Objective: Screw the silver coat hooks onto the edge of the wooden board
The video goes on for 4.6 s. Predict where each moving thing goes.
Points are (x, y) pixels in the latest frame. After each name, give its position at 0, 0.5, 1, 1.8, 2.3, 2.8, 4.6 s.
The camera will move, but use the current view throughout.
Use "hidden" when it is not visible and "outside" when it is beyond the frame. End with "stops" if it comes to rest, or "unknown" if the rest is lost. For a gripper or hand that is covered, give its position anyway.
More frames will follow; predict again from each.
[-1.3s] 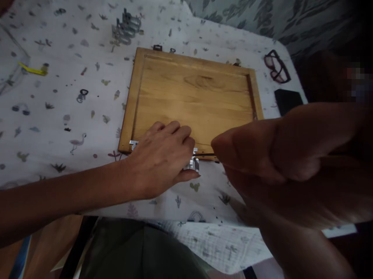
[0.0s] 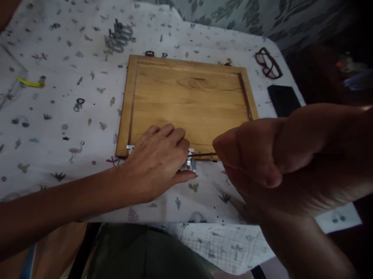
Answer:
yellow and black screwdriver: hidden hidden (272, 155) (265, 155) (255, 180) hidden (267, 156)

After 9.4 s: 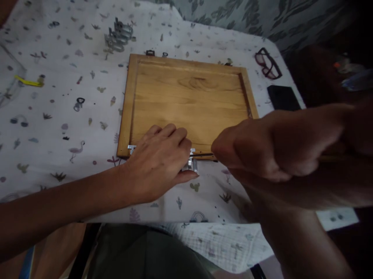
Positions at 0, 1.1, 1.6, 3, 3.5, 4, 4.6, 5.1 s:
yellow and black screwdriver: hidden (274, 146) (270, 151) hidden (258, 158) hidden (285, 155) hidden

